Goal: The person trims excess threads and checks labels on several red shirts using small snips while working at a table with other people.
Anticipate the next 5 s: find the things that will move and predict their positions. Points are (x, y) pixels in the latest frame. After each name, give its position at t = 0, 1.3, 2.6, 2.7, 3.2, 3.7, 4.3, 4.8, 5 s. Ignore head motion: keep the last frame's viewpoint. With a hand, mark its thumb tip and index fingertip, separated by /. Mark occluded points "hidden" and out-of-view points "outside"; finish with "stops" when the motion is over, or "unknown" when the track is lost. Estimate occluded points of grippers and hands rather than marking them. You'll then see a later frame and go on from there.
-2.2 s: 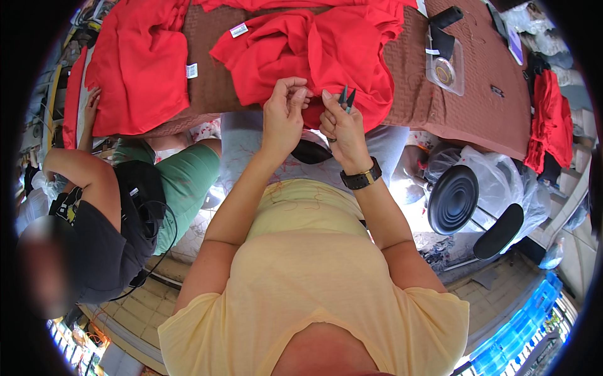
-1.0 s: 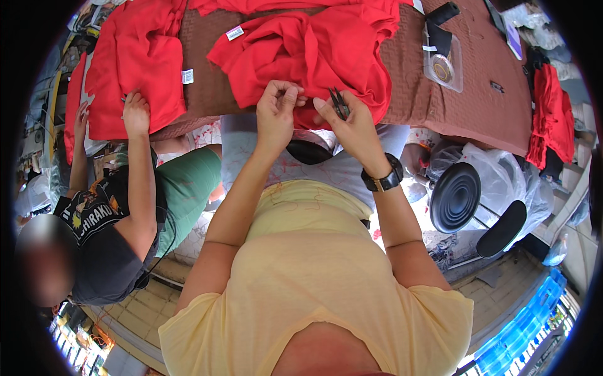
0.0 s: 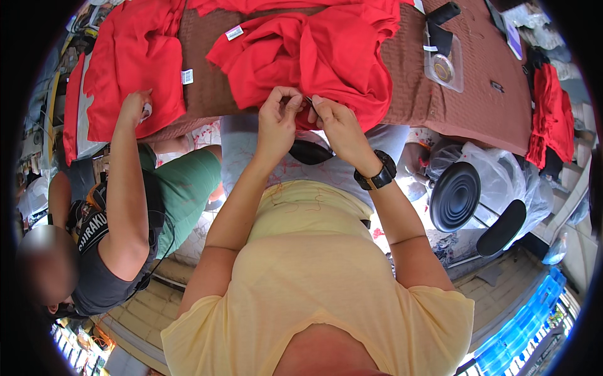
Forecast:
small black thread snips: (312, 104) (327, 102) (311, 110) (310, 109) (324, 104) (339, 99) (341, 86) (332, 79) (332, 82)
left hand: (299, 95)/(300, 97) (297, 97)/(296, 97) (298, 97)/(296, 98) (298, 96)/(296, 98) (305, 99)/(304, 101) (313, 103)/(307, 94) (313, 88)/(314, 80) (309, 81)/(312, 83) (310, 86)/(311, 86)
right hand: (317, 99)/(314, 121) (321, 105)/(321, 88) (315, 99)/(311, 126) (315, 98)/(311, 124) (311, 92)/(307, 120) (328, 102)/(332, 85) (343, 90)/(337, 76) (330, 84)/(328, 76) (328, 85)/(326, 79)

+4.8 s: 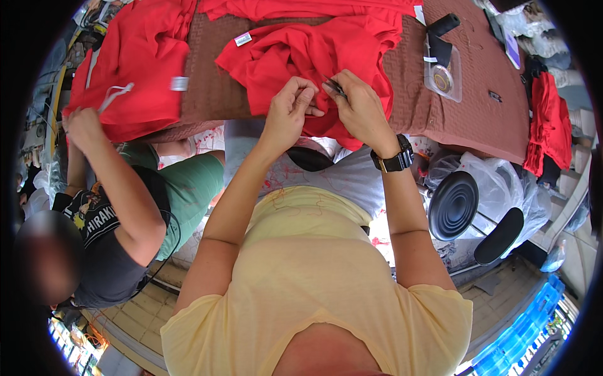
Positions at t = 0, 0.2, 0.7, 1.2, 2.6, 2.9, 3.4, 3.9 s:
small black thread snips: (336, 88) (336, 91) (355, 100) (322, 110) hidden (327, 123) (348, 105) (363, 97)
left hand: (314, 90)/(316, 92) (314, 94)/(315, 95) (312, 94)/(316, 97) (314, 101)/(314, 102) (316, 102)/(316, 102) (317, 101)/(317, 101) (308, 91)/(309, 92) (316, 146)/(318, 123)
right hand: (334, 93)/(332, 86) (332, 94)/(330, 88) (339, 93)/(336, 101) (328, 110)/(320, 129) (326, 102)/(318, 123) (324, 99)/(322, 121) (338, 103)/(340, 86) (342, 93)/(344, 83)

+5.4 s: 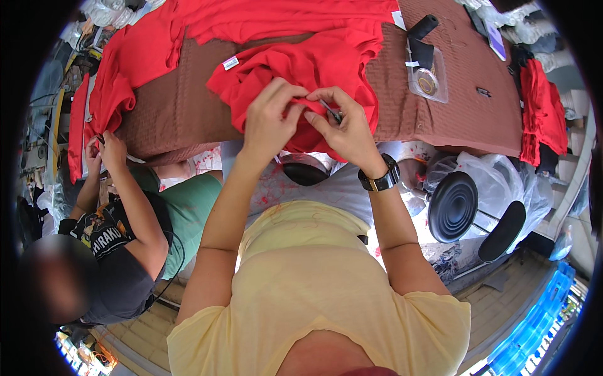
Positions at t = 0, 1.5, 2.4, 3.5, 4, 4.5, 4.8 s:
red shirt with white label: (300, 77) (286, 80) (280, 77) (288, 61) (258, 89) (279, 94) (282, 93)
small black thread snips: (333, 113) (382, 104) (354, 60) (415, 41) (372, 86) (372, 83) (324, 93)
left hand: (294, 98)/(298, 89) (323, 138)/(322, 130) (267, 113)/(271, 107) (252, 66)/(216, 2) (306, 88)/(301, 74) (265, 78)/(270, 77) (273, 90)/(265, 84)
right hand: (312, 111)/(316, 99) (369, 97)/(371, 97) (332, 50)/(339, 51) (388, 29)/(396, 23) (350, 88)/(353, 83) (350, 89)/(355, 73) (313, 95)/(310, 82)

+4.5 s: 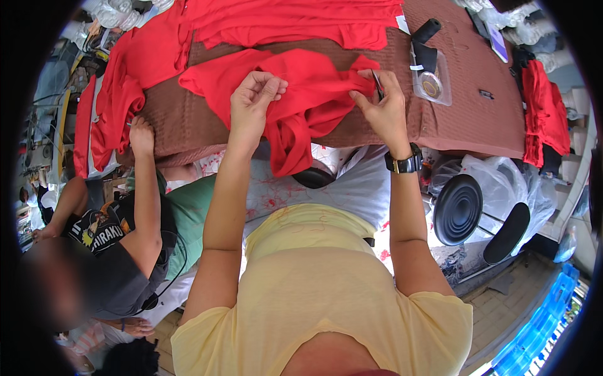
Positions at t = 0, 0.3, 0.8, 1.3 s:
small black thread snips: (378, 86) (331, 95) (339, 95) (339, 94)
left hand: (274, 80)/(279, 80) (282, 92)/(275, 86) (289, 88)/(287, 83) (305, 101)/(288, 93)
right hand: (357, 91)/(362, 76) (321, 97)/(318, 85) (322, 91)/(321, 84) (322, 88)/(321, 83)

